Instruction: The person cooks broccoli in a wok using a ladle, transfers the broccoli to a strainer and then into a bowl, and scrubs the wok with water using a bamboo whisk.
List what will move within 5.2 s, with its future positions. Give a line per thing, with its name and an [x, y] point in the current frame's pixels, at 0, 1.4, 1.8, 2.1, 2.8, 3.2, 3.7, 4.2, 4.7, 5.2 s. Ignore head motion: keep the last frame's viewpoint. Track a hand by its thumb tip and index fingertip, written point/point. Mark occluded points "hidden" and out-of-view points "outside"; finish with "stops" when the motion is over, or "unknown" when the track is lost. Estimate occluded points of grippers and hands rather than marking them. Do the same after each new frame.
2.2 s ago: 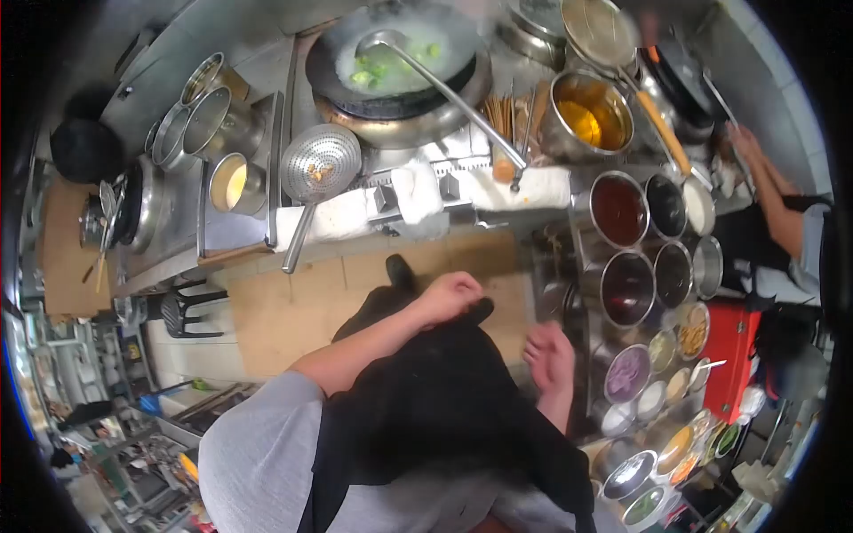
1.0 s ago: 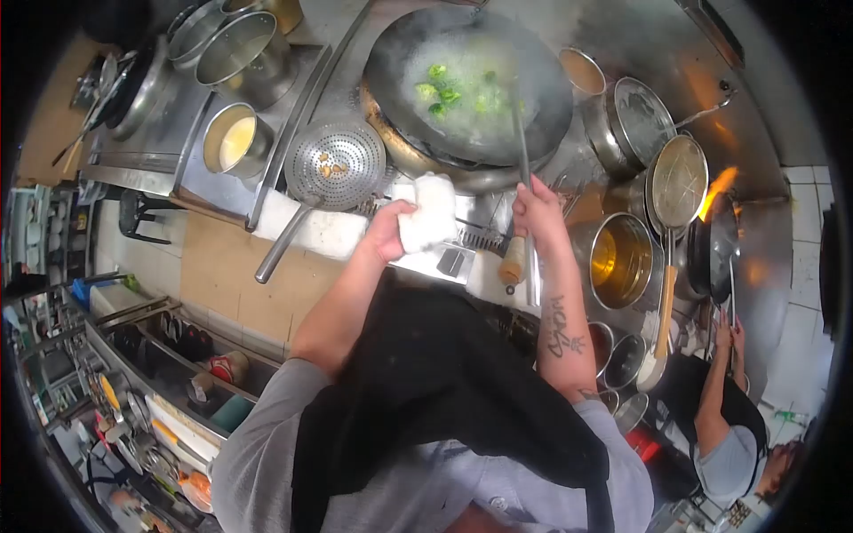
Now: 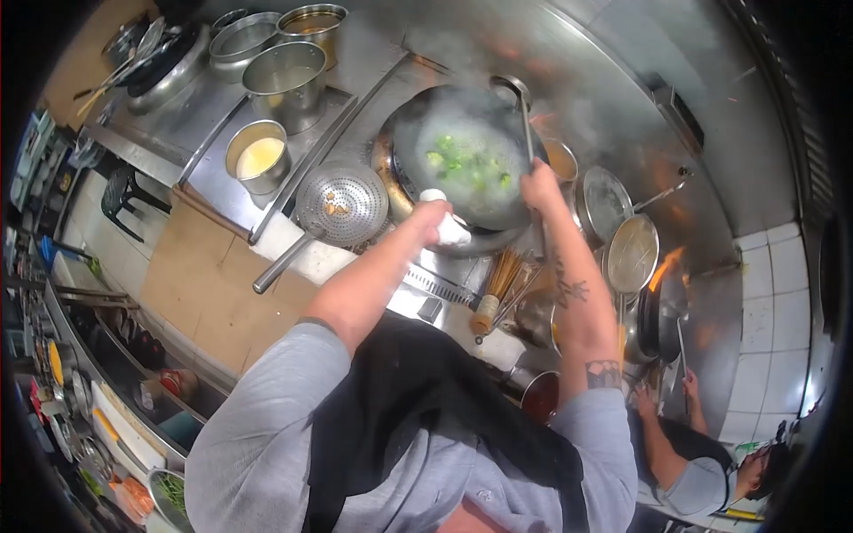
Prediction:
black wok: [464, 157] [442, 206] [438, 204] [439, 192] [458, 176] [467, 172] [478, 162] stops
long steel ladle: [530, 153] [521, 160] [511, 150] [491, 121] [535, 123] [618, 272] [560, 383] [585, 326] [512, 245] [575, 351]
folded white cloth: [448, 224] [378, 298] [370, 295] [360, 295] [377, 281] [418, 241] [435, 221] [444, 222] [396, 242] [425, 278]
broccoli florets: [467, 163] [428, 210] [419, 208] [404, 207] [341, 200] stops
left hand: [452, 208]/[452, 207] [384, 289]/[399, 287] [375, 286]/[394, 286] [364, 283]/[387, 287] [382, 268]/[406, 273] [423, 232]/[429, 234] [441, 208]/[448, 214] [447, 198]/[452, 209] [399, 218]/[413, 225] [436, 264]/[440, 265]
right hand: [524, 176]/[531, 164] [535, 196]/[532, 168] [520, 181]/[517, 155] [495, 148]/[495, 124] [542, 155]/[548, 124] [551, 338]/[566, 317] [537, 403]/[552, 394] [563, 364]/[570, 342] [503, 239]/[505, 237] [578, 366]/[571, 345]

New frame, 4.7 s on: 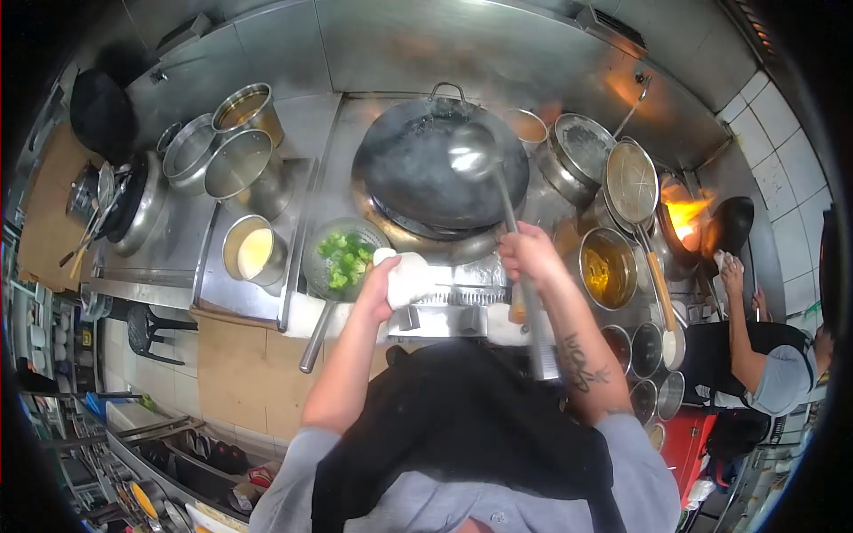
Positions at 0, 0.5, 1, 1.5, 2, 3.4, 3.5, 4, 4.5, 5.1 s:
long steel ladle: [512, 233] [612, 306] [660, 441] [649, 441] [664, 441] [664, 446] [665, 450] [693, 431] [603, 301] [389, 232]
folded white cloth: [408, 277] [447, 296] [442, 317] [441, 316] [440, 315] [438, 315] [438, 315] [442, 317] [449, 237] [357, 295]
left hand: [401, 254]/[417, 254] [453, 280]/[457, 278] [446, 308]/[445, 298] stops
right hand: [500, 232]/[501, 229] [619, 318]/[605, 302] [662, 435]/[661, 433] [650, 436]/[648, 439] [668, 433]/[665, 432] [667, 440]/[666, 438] [671, 443]/[670, 441] [695, 446]/[690, 430] [617, 304]/[597, 295] [398, 261]/[394, 235]

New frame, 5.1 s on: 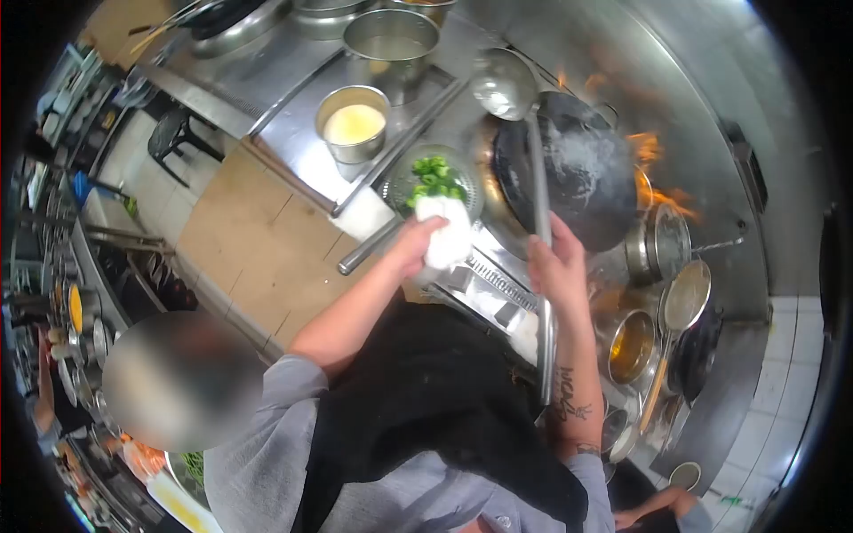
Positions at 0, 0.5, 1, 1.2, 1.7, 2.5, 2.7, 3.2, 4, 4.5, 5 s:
long steel ladle: [540, 207] [395, 167] [414, 190] [411, 183] [434, 170] [593, 270] [596, 250] [584, 265] [560, 204] [408, 188] [407, 175]
folded white cloth: [445, 232] [361, 171] [366, 165] [363, 164] [367, 170] [562, 252] [576, 258] [565, 253] [476, 216] [356, 167] [349, 161]
left hand: [444, 222]/[447, 217] [370, 165]/[336, 149] [374, 161]/[345, 147] [370, 159]/[342, 145] [369, 167]/[369, 157] [553, 226]/[547, 227] [561, 232]/[556, 233] [557, 231]/[555, 231] [467, 205]/[467, 195] [363, 158]/[351, 143] [356, 152]/[350, 140]
right hand: [534, 238]/[538, 211] [420, 199]/[419, 166] [414, 196]/[410, 174] [407, 189]/[401, 178] [442, 167]/[429, 167] [587, 273]/[587, 263] [590, 266]/[588, 253] [583, 265]/[583, 251] [557, 213]/[552, 201] [406, 190]/[405, 169] [398, 178]/[394, 172]

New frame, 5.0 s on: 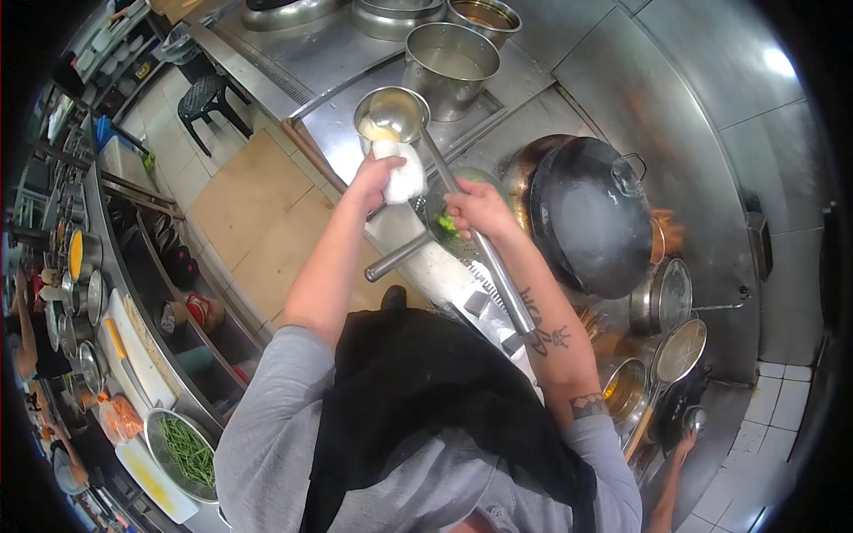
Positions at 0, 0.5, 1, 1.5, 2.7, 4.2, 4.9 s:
long steel ladle: [456, 197] [519, 209] [626, 316] [607, 294] [606, 319] [720, 327] [635, 311]
folded white cloth: [403, 171] [442, 216] [502, 325] [512, 322] [510, 321] [510, 321] [519, 324]
perforated steel strainer: [461, 208] [461, 208] [461, 208] [461, 208] [512, 181] [483, 214] [483, 214]
broccoli florets: [449, 221] [449, 221] [449, 221] [449, 221] [494, 171] [593, 228] [593, 228]
left hand: [404, 161]/[398, 148] [442, 207]/[445, 202] [511, 325]/[510, 306] [510, 325]/[512, 288] [471, 293]/[473, 273] [462, 279]/[455, 255] [520, 317]/[519, 308]
right hand: [448, 198]/[443, 191] [527, 205]/[506, 201] [621, 314]/[621, 314] [601, 303]/[600, 293] [591, 332]/[603, 319] [722, 319]/[724, 320] [629, 311]/[628, 308]

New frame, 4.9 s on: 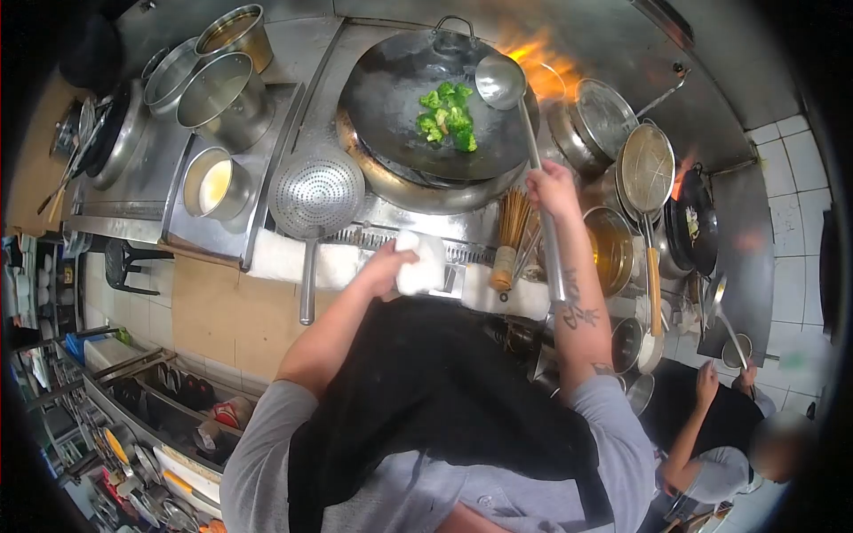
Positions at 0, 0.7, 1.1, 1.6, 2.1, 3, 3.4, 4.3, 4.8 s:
black wok: [437, 105] [439, 107] [437, 125] [433, 139] [438, 111] [444, 108] [444, 107] [443, 142] [431, 167]
long steel ladle: [536, 167] [509, 202] [520, 247] [495, 198] [522, 191] [502, 152] [510, 168] [534, 224] [513, 200]
folded white cloth: [421, 264] [436, 196] [434, 227] [423, 268] [408, 207] [422, 189] [429, 190] [427, 252] [412, 286]
broccoli florets: [446, 116] [440, 126] [437, 128] [442, 88] [446, 109] [452, 104] [439, 132] [433, 139] [441, 94]
left hand: [416, 258]/[417, 247] [435, 170]/[447, 176] [434, 206]/[443, 205] [426, 243]/[437, 238] [394, 175]/[420, 185] [418, 162]/[430, 169] [431, 169]/[439, 175] [426, 236]/[435, 234] [413, 258]/[419, 247]
right hand: [528, 171]/[526, 169] [505, 241]/[512, 217] [555, 316]/[552, 280] [512, 257]/[514, 233] [514, 263]/[512, 254] [498, 170]/[500, 165] [523, 229]/[523, 209] [559, 265]/[551, 233] [521, 242]/[527, 222]

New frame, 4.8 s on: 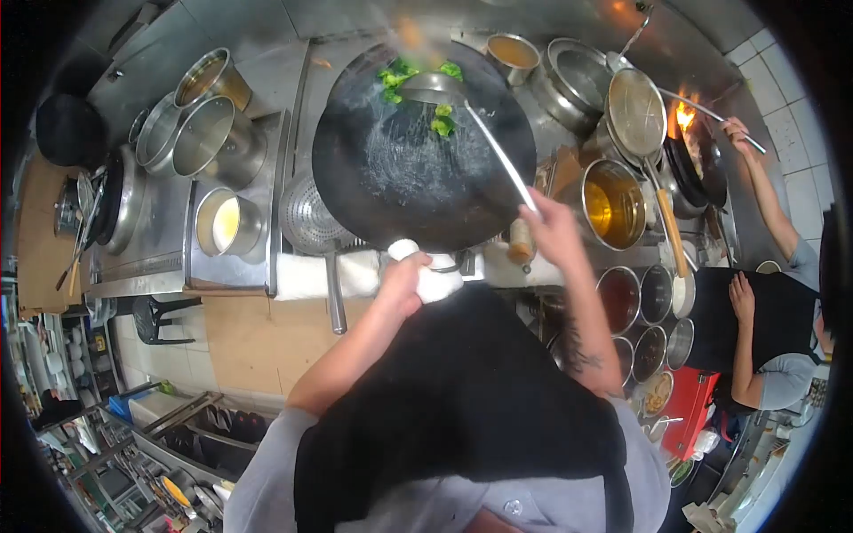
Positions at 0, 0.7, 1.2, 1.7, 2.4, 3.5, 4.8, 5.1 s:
black wok: [424, 157] [413, 138] [414, 138] [408, 122] [412, 123] [382, 208] hidden hidden
long steel ladle: [509, 171] [511, 174] [509, 168] [560, 224] [560, 212] [458, 217] outside outside
folded white cloth: [432, 274] [428, 271] [432, 269] [439, 207] [392, 261] [375, 289] outside [398, 492]
broccoli florets: [418, 88] [417, 87] [409, 97] [418, 143] [425, 92] [282, 246] hidden outside
left hand: [427, 247]/[431, 236] [424, 249]/[428, 241] [428, 238]/[434, 231] [433, 209]/[447, 209] [400, 252]/[386, 230] [363, 279]/[380, 265] outside [375, 499]/[370, 482]
right hand: [526, 209]/[529, 188] [536, 211]/[537, 186] [525, 215]/[525, 202] [563, 250]/[553, 232] [549, 201]/[550, 203] [468, 217]/[434, 212] outside outside

